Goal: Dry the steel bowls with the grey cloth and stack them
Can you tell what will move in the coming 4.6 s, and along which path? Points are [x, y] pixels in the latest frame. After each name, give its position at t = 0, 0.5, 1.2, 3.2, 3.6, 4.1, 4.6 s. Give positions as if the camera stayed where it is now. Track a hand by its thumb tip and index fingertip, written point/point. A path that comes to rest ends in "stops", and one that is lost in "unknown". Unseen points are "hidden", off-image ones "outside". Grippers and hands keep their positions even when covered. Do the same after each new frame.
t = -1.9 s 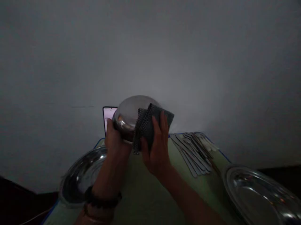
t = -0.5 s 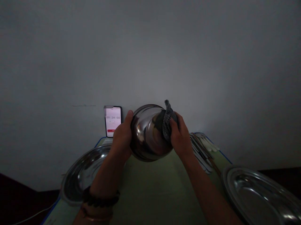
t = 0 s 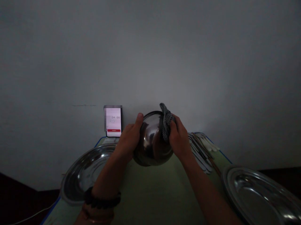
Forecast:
steel bowl: [152, 139] [152, 140] [149, 143] [146, 126] [154, 124] [164, 128] [169, 130]
grey cloth: [166, 121] [164, 123] [153, 121] [167, 116] [159, 143] [168, 149] [168, 149]
left hand: [143, 113]/[145, 135] [145, 113]/[146, 135] [146, 114]/[151, 130] [127, 111]/[134, 116] [159, 133]/[148, 142] [165, 139]/[167, 133] [155, 130]/[156, 125]
right hand: [170, 119]/[166, 115] [168, 119]/[164, 116] [157, 125]/[156, 116] [168, 119]/[170, 114] [176, 118]/[164, 128] [175, 128]/[171, 119] [191, 120]/[185, 124]

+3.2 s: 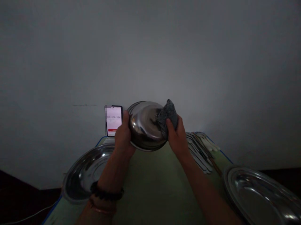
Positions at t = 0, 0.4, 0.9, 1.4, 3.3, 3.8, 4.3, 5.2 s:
steel bowl: [147, 126] [155, 124] [164, 128] [169, 130] [233, 173] [286, 220] [286, 212] [251, 197]
grey cloth: [167, 116] [160, 143] [168, 149] stops
stack of steel bowls: [262, 197] [262, 197] [262, 197] [262, 197] [229, 179] outside [285, 224] [250, 202]
left hand: [127, 110]/[134, 116] [160, 133]/[149, 142] [165, 139]/[167, 133] [156, 130]/[156, 125] [189, 151]/[185, 143] [248, 203]/[221, 170] [249, 200]/[231, 176] [129, 173]/[126, 158]
right hand: [169, 119]/[171, 114] [176, 118]/[164, 128] [175, 128]/[171, 119] [192, 120]/[186, 124] [227, 154]/[223, 145] [256, 178]/[252, 174] [256, 178]/[261, 176] [153, 161]/[154, 151]

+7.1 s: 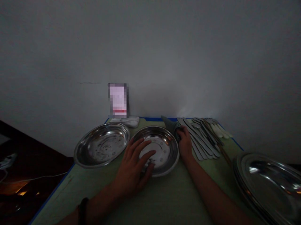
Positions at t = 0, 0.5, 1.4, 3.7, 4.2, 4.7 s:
grey cloth: [171, 126] [170, 127] [176, 126] [153, 138] stops
steel bowl: [154, 151] [158, 146] [156, 137] hidden [158, 139] [158, 139]
left hand: [149, 164]/[156, 153] [149, 156]/[155, 153] [150, 146]/[139, 127] unknown
right hand: [179, 132]/[176, 131] [178, 132]/[175, 130] [173, 130]/[181, 131] [147, 150]/[140, 135] stops

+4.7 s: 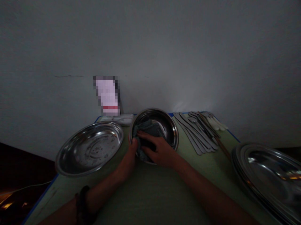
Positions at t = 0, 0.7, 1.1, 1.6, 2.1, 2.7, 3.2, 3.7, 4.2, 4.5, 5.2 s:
grey cloth: [149, 136] [149, 136] [149, 136] [149, 136] [150, 139] [163, 133] [161, 132] stops
steel bowl: [154, 136] [154, 136] [154, 136] hidden hidden [153, 131] [154, 127] stops
right hand: [143, 149]/[134, 134] [143, 149]/[134, 134] [143, 149]/[134, 134] [143, 150]/[134, 134] [148, 153]/[134, 149] [158, 142]/[159, 137] [156, 140]/[157, 137] [156, 140]/[157, 137] [156, 139]/[157, 138] stops

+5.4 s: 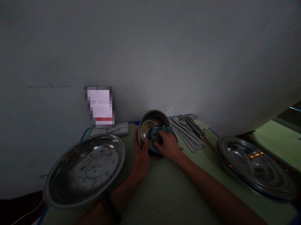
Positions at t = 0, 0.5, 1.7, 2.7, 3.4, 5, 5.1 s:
grey cloth: [159, 136] [154, 135] [141, 122] [163, 115] [149, 115] [158, 104] [157, 107]
steel bowl: [155, 134] [154, 134] [149, 111] [144, 113] [147, 114] [138, 108] [139, 112]
left hand: [145, 137]/[139, 128] [146, 137]/[138, 129] [128, 96]/[130, 95] [125, 99]/[127, 96] [123, 100]/[126, 98] [129, 106]/[115, 95] unknown
right hand: [155, 141]/[156, 140] [153, 137]/[154, 136] [142, 127]/[134, 122] [154, 121]/[150, 118] [137, 127]/[136, 110] [152, 113]/[166, 96] [151, 113]/[157, 105]

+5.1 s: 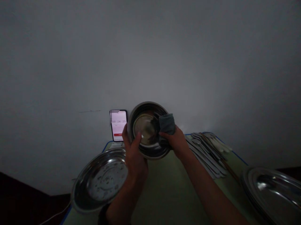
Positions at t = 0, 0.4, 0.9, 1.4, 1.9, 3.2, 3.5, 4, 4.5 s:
grey cloth: [166, 125] [178, 125] [175, 131] [174, 128] [166, 132] [165, 130] [160, 135] [166, 133] [167, 139]
steel bowl: [149, 130] [166, 142] [162, 154] [157, 143] [146, 140] [145, 147] [154, 150] [157, 147] [158, 141]
right hand: [160, 132]/[167, 123] [171, 130]/[175, 122] [170, 129]/[174, 128] [167, 122]/[170, 124] [161, 132]/[163, 127] [161, 130]/[165, 125] [166, 132]/[163, 131] [169, 133]/[172, 130] [166, 136]/[167, 135]

